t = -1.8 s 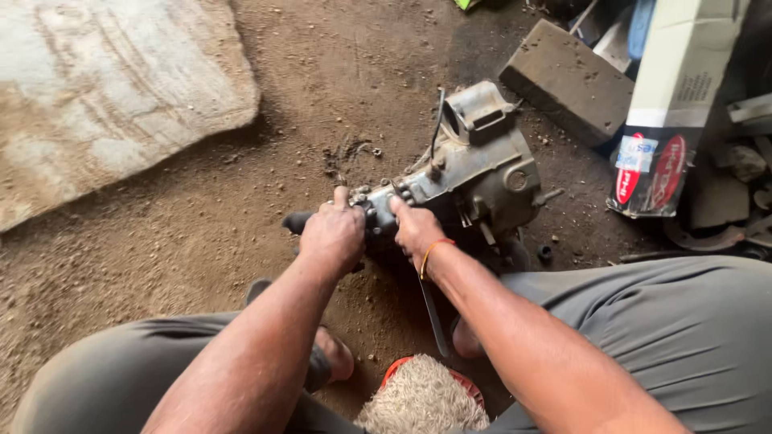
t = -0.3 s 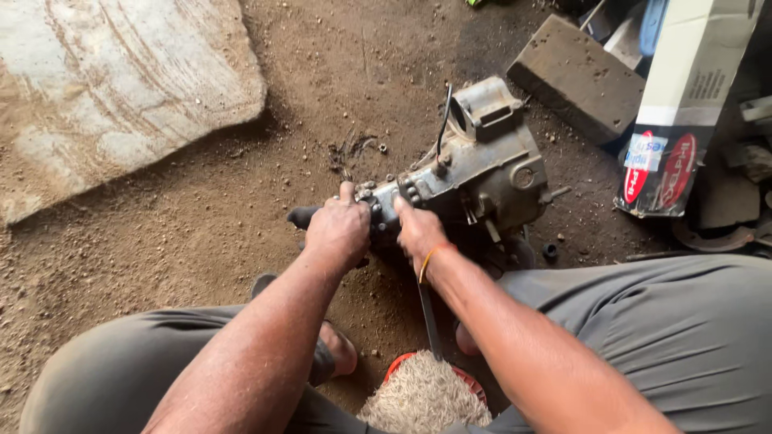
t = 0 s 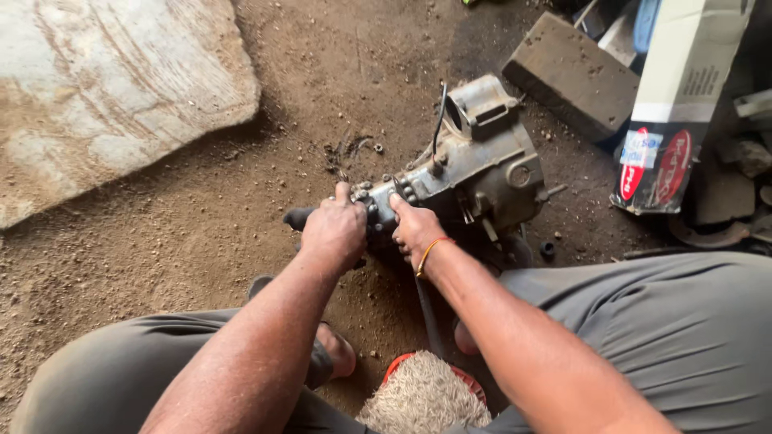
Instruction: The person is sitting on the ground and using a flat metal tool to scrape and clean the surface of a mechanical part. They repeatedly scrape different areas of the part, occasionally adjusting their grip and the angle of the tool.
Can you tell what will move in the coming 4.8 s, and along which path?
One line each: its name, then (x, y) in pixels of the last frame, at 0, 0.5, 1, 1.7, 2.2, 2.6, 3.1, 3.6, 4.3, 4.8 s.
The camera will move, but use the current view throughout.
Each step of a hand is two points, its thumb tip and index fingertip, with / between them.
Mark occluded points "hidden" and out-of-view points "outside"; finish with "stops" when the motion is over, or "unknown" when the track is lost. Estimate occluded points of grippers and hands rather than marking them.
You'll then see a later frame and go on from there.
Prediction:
flat metal hacksaw blade: (422, 289) (460, 294) (471, 275) (467, 255) (501, 246) (498, 243) (493, 235) (481, 230) (498, 246) (488, 243)
right hand: (394, 197)/(398, 224) (412, 228)/(414, 253) (417, 215)/(412, 242) (426, 222)/(430, 220) (427, 211)/(428, 203) (427, 211)/(431, 206) (422, 209)/(422, 203) (412, 204)/(411, 195) (427, 209)/(430, 202) (410, 205)/(413, 199)

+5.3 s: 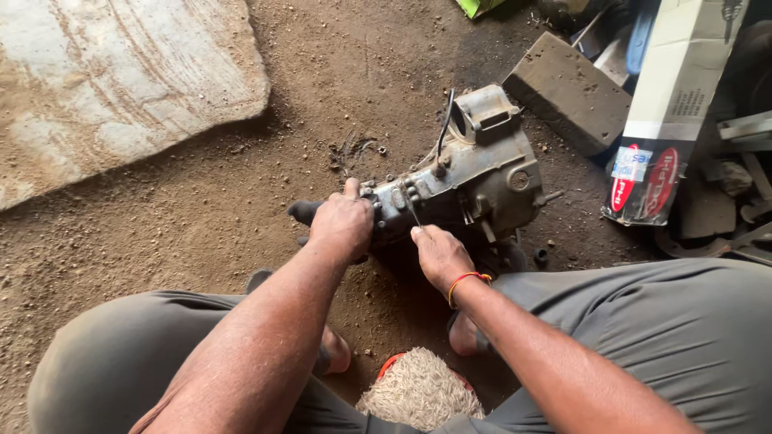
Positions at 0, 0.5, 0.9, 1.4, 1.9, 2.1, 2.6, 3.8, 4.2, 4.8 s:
flat metal hacksaw blade: (444, 278) (451, 282) (463, 268) (513, 223) (592, 208) (571, 203) (471, 154) (487, 239) (437, 216) (418, 219)
dark cloth rag: (303, 212) (307, 209) (302, 209) (304, 210) (329, 185) (401, 207) (442, 223) (402, 236) (395, 238) (394, 235)
left hand: (358, 220)/(358, 218) (358, 223)/(358, 216) (358, 218)/(358, 215) (359, 222)/(361, 217) (394, 199)/(396, 195) (445, 255)/(442, 250) (426, 194)/(434, 205) (394, 213)/(384, 210) (388, 207)/(381, 206) (391, 200)/(379, 205)
right hand: (418, 227)/(419, 236) (422, 224)/(415, 235) (418, 193)/(412, 208) (463, 180)/(454, 160) (531, 116)/(520, 90) (534, 112)/(522, 96) (459, 175)/(456, 168) (424, 212)/(440, 204) (438, 227)/(441, 211) (438, 231)/(434, 219)

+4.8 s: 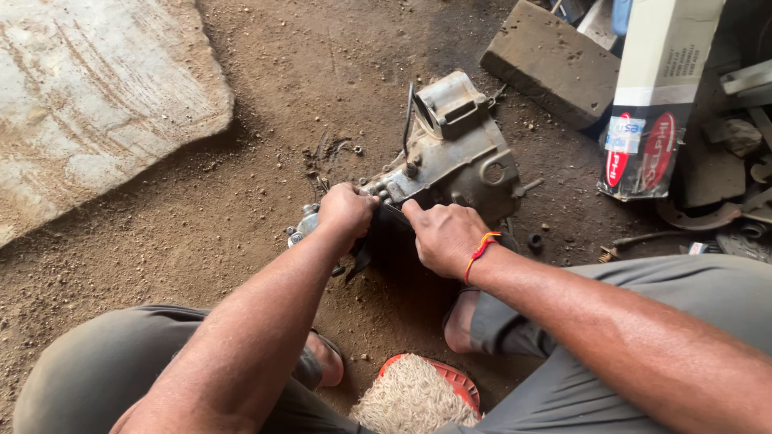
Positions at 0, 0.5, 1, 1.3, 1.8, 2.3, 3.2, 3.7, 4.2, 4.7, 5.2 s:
flat metal hacksaw blade: (404, 217) (389, 217) (393, 227) (393, 229) (445, 286) (441, 263) (521, 216) (554, 195) (596, 189) (591, 191) (573, 179)
dark cloth rag: (386, 235) (375, 236) (374, 240) (373, 240) (377, 236) (376, 222) (361, 226) (350, 203) (93, 54) (339, 200) (320, 176)
left hand: (379, 200)/(368, 207) (374, 200)/(365, 204) (371, 203)/(371, 199) (369, 205)/(372, 199) (366, 208)/(355, 187) (382, 215)/(359, 196) (356, 181)/(356, 177) (283, 115)/(273, 117) (247, 39)/(236, 26) (382, 242)/(393, 220) (368, 221)/(351, 186)
right hand: (425, 227)/(421, 215) (405, 232)/(393, 207) (402, 242)/(386, 211) (395, 241)/(382, 210) (397, 232)/(389, 203) (389, 206)/(381, 184) (480, 127)/(451, 68) (525, 101)/(495, 39) (564, 63)/(536, 14) (553, 85)/(526, 11) (534, 91)/(508, 16)

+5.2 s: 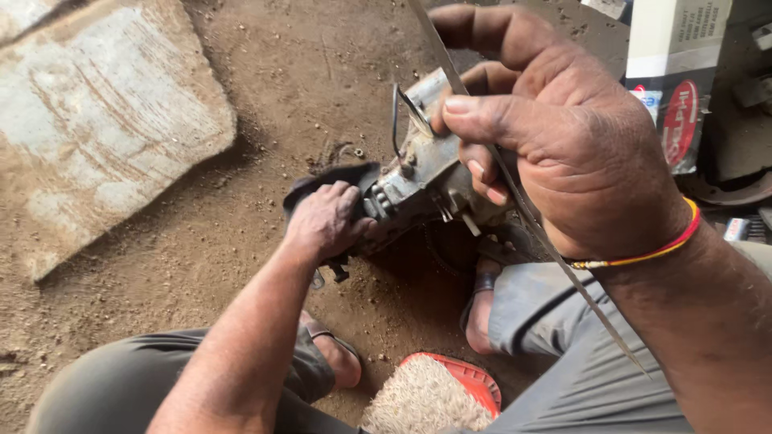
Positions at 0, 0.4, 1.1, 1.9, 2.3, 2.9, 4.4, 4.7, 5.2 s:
flat metal hacksaw blade: (516, 193) (493, 250) (487, 281) (473, 281) (470, 278) (470, 275) (467, 271) stops
dark cloth rag: (323, 184) (320, 187) (330, 196) (337, 202) stops
metal gearbox housing: (428, 171) (428, 171) (439, 156) stops
left hand: (374, 225)/(356, 190) (352, 201)/(346, 204) (325, 200)/(319, 206) (330, 200)/(328, 206) stops
right hand: (459, 106)/(429, 26) (410, 164)/(394, 129) (417, 228)/(413, 206) (416, 223)/(414, 204) (412, 220)/(410, 201) (414, 216)/(410, 202) (409, 213)/(409, 196) (407, 220)/(408, 199) (402, 219)/(402, 201)

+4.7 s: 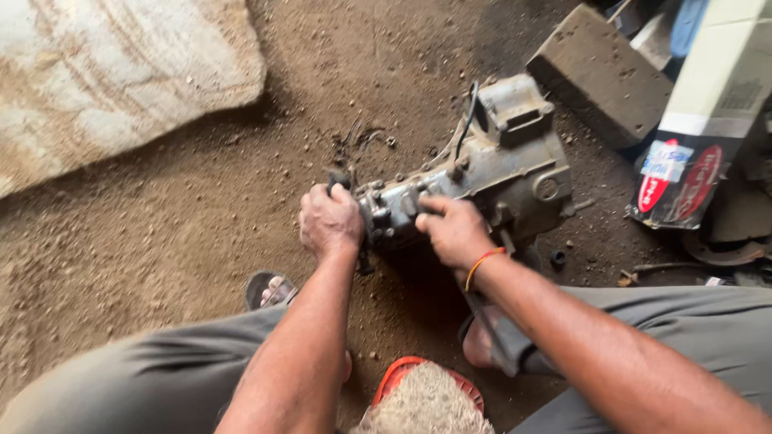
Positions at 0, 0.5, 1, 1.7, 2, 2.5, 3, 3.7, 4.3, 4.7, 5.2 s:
flat metal hacksaw blade: (466, 287) (468, 286) (468, 276) (494, 228) (511, 261) (505, 249) (486, 247) (495, 189) (450, 75) (417, 83) (415, 88)
dark cloth rag: (341, 182) (345, 186) (347, 181) (348, 190) (351, 179) (349, 188) stops
metal gearbox housing: (486, 174) (488, 175) (492, 172) (472, 182) (493, 159) (488, 171) (489, 172) (474, 182) (490, 177) stops
left hand: (337, 184)/(327, 189) (342, 184)/(331, 187) (343, 186)/(334, 192) (360, 178)/(339, 191) (366, 181)/(342, 186) (359, 193)/(340, 192) (365, 195)/(346, 197) stops
right hand: (421, 222)/(423, 200) (417, 221)/(417, 201) (418, 211)/(417, 193) (466, 158)/(455, 142) (466, 189)/(460, 168) (456, 209)/(458, 179) (436, 213)/(427, 186) (461, 144)/(444, 127) (416, 157)/(418, 142) (420, 161)/(419, 145) (410, 161)/(406, 140)

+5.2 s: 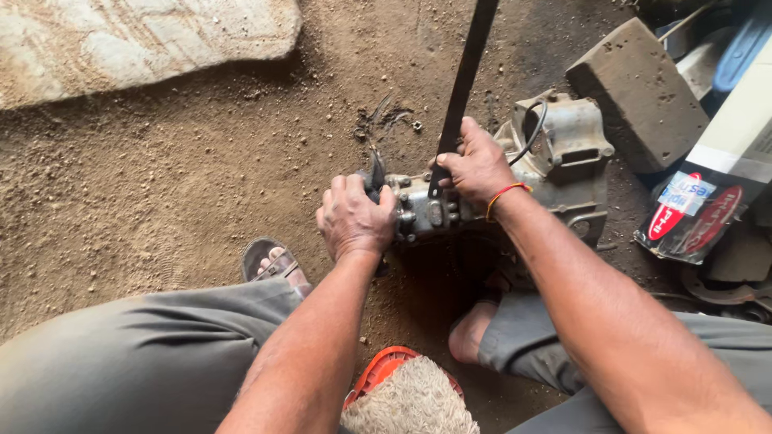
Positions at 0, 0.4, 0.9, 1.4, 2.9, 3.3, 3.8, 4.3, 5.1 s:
flat metal hacksaw blade: (464, 82) (459, 79) (447, 83) (421, 83) (417, 91) (400, 90) (419, 87) (504, 91) (534, 220)
left hand: (385, 190)/(364, 186) (386, 189)/(365, 184) (388, 187)/(366, 184) (389, 187)/(364, 184) (387, 181)/(360, 178) (390, 178)/(363, 177) (389, 180)/(361, 176) (386, 180)/(358, 178) (383, 175)/(358, 172)
right hand: (442, 158)/(442, 135) (437, 150)/(441, 130) (428, 157)/(433, 141) (419, 158)/(414, 140) (402, 148)/(416, 140) (398, 164)/(405, 136) (407, 157)/(422, 141) (452, 131)/(467, 125) (456, 203)/(449, 194)

